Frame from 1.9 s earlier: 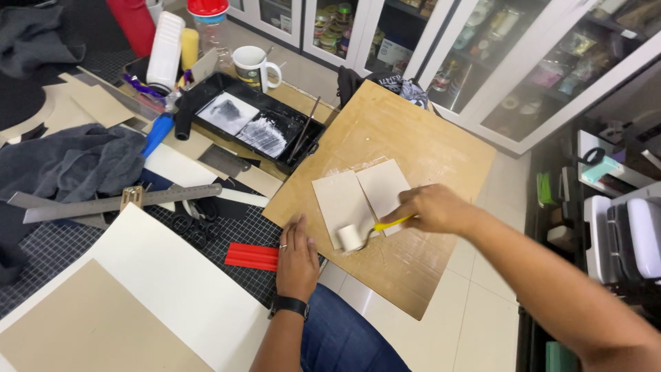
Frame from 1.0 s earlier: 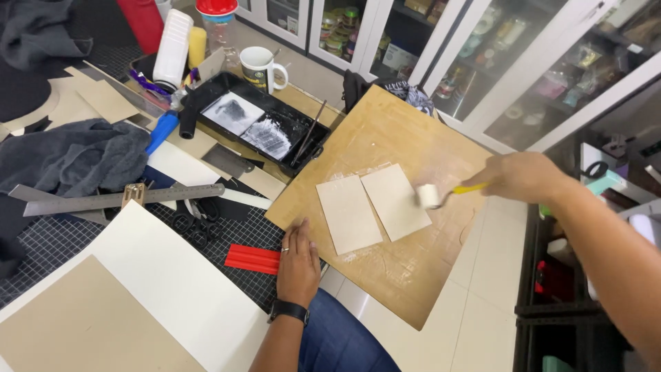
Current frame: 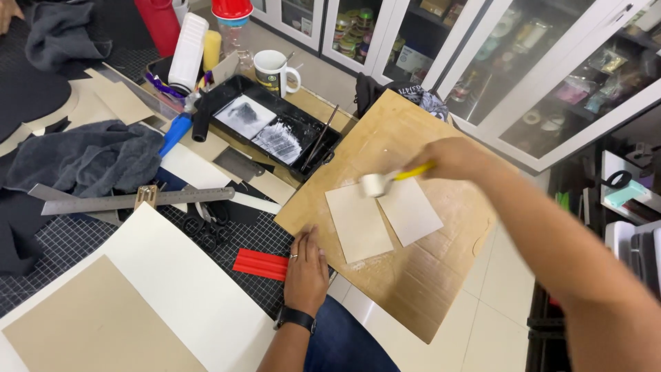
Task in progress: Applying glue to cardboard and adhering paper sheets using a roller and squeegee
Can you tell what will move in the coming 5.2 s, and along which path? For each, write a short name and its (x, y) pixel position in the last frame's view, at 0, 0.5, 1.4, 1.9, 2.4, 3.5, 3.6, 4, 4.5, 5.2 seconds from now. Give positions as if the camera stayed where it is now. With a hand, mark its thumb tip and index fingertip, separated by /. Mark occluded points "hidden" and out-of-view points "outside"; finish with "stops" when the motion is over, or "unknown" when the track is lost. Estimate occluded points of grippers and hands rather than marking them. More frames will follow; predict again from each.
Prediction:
small glue roller with yellow handle: (395, 177) (398, 169) (425, 180) (300, 144) (300, 156) stops
small rectangular cardboard panel: (358, 222) (358, 222) (358, 222) (358, 222) (358, 222) (339, 240) (341, 245) (342, 258) (352, 265) (334, 282)
left hand: (322, 251)/(317, 227) (322, 250)/(317, 227) (322, 252)/(316, 227) (320, 252)/(317, 230) (316, 254)/(322, 230) (380, 267)/(296, 248) (384, 267)/(299, 252) (387, 279)/(301, 268) (386, 293)/(304, 272) (373, 321)/(286, 283)
right hand: (424, 179)/(404, 171) (426, 170)/(406, 162) (440, 184)/(437, 172) (311, 160)/(307, 143) (392, 214)/(389, 211) (376, 246)/(372, 249) (379, 249)/(374, 252) (381, 257)/(372, 262) (373, 254)/(378, 262) (366, 271)/(334, 250)

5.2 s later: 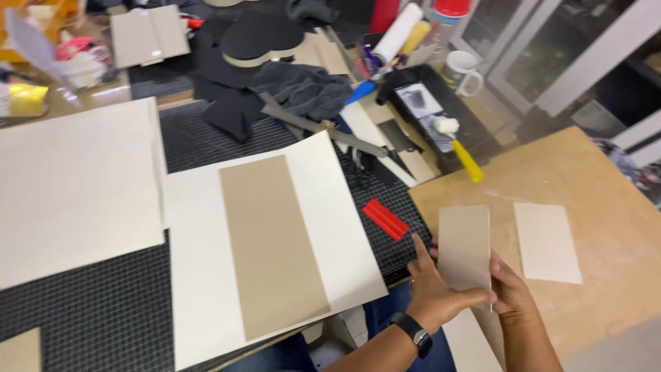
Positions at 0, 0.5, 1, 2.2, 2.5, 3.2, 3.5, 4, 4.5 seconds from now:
small rectangular cardboard panel: (464, 251) (366, 219) (318, 214) stops
left hand: (491, 297)/(410, 236) (322, 228)/(317, 209) (289, 218)/(293, 205) (293, 218)/(300, 205) (294, 218)/(301, 204) (295, 217)/(300, 203) (294, 217)/(300, 202) (295, 218)/(298, 200) (306, 230)/(298, 203)
right hand: (492, 262)/(458, 236) (358, 239)/(375, 203) (301, 230)/(326, 199) (300, 228)/(325, 199) (299, 227)/(325, 199) (301, 228)/(323, 197) (301, 229)/(323, 198) (302, 231)/(321, 200) (312, 235)/(320, 198)

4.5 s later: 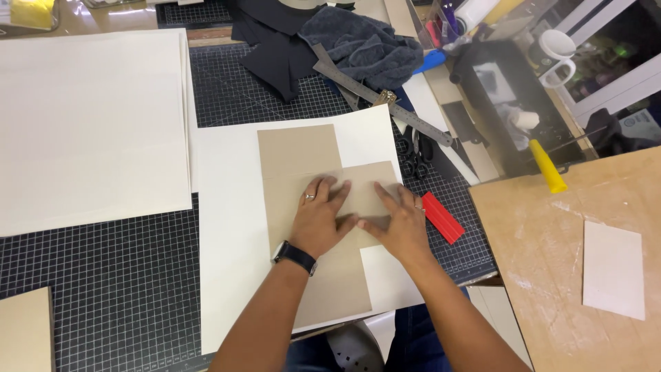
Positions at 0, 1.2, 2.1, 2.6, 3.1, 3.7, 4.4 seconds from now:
small rectangular cardboard panel: (374, 203) (371, 204) (378, 203) (378, 204) (366, 252) (187, 266) (187, 266)
white paper sheet with long cardboard strip: (309, 222) (309, 222) (309, 222) (309, 222) (293, 246) (268, 260) (265, 240)
left hand: (354, 217)/(347, 186) (354, 234)/(354, 187) (363, 246)/(354, 192) (362, 242)/(354, 193) (290, 361)/(270, 343) (142, 225)/(148, 213) (332, 182)/(346, 158)
right hand: (360, 225)/(374, 184) (387, 214)/(388, 185) (402, 242)/(387, 179) (397, 235)/(383, 174) (351, 239)/(355, 204) (348, 305)/(346, 267) (384, 361)/(383, 353)

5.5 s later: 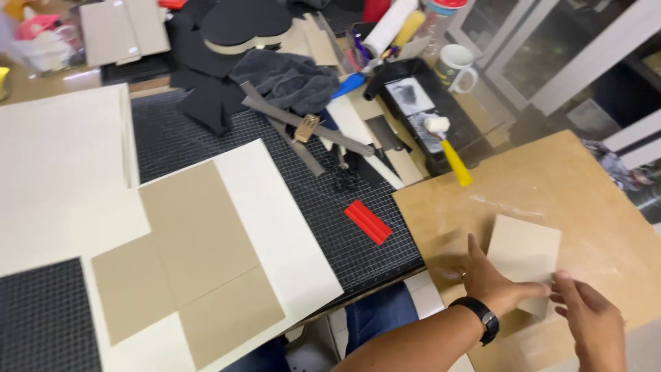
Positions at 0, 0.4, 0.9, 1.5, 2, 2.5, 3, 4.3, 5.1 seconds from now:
small rectangular cardboard panel: (522, 260) (491, 274) (405, 277) (282, 235) (266, 214) stops
left hand: (547, 288)/(464, 235) (515, 324)/(424, 232) (415, 322)/(347, 257) (278, 275)/(249, 229) (238, 225)/(234, 206) (241, 226)/(242, 209) stops
right hand: (562, 274)/(552, 282) (541, 292)/(526, 286) (431, 272)/(420, 248) (280, 251)/(284, 208) (246, 233)/(270, 194) (244, 234)/(267, 194) (243, 233)/(267, 194) (247, 231)/(264, 196) (249, 233)/(265, 197)

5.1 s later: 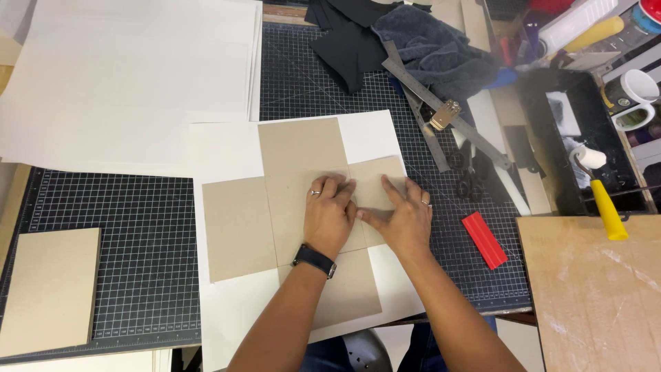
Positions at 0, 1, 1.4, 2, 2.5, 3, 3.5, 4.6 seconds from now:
left hand: (346, 199)/(353, 183) (348, 198)/(353, 184) (350, 201)/(353, 184) (366, 236)/(352, 185) (367, 235)/(353, 186) (368, 232)/(353, 184) (369, 236)/(352, 187) (370, 239)/(364, 186)
right hand: (359, 214)/(383, 179) (358, 176)/(356, 176) (356, 178)/(357, 180) (358, 179)/(355, 174) (358, 180)/(357, 177) (388, 179)/(387, 167) (405, 211)/(410, 193) (410, 237)/(393, 170)

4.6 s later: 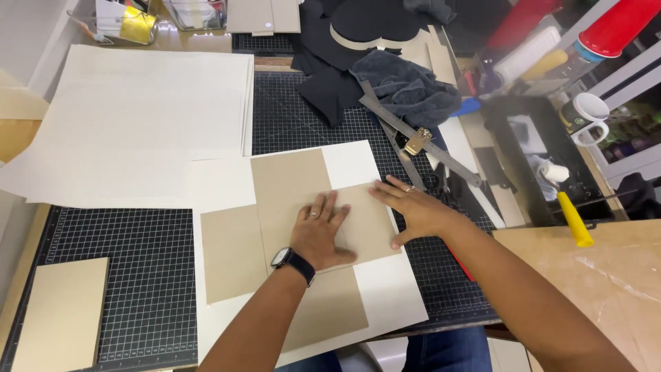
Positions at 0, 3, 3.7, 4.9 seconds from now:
white paper sheet with long cardboard strip: (304, 240) (312, 217) (305, 230) (307, 232)
left hand: (354, 258)/(347, 209) outside/(309, 331) (196, 322)/(246, 294) (177, 356)/(241, 313)
right hand: (390, 253)/(371, 193) (360, 286)/(329, 269) (337, 319)/(307, 307) (336, 331)/(312, 309)

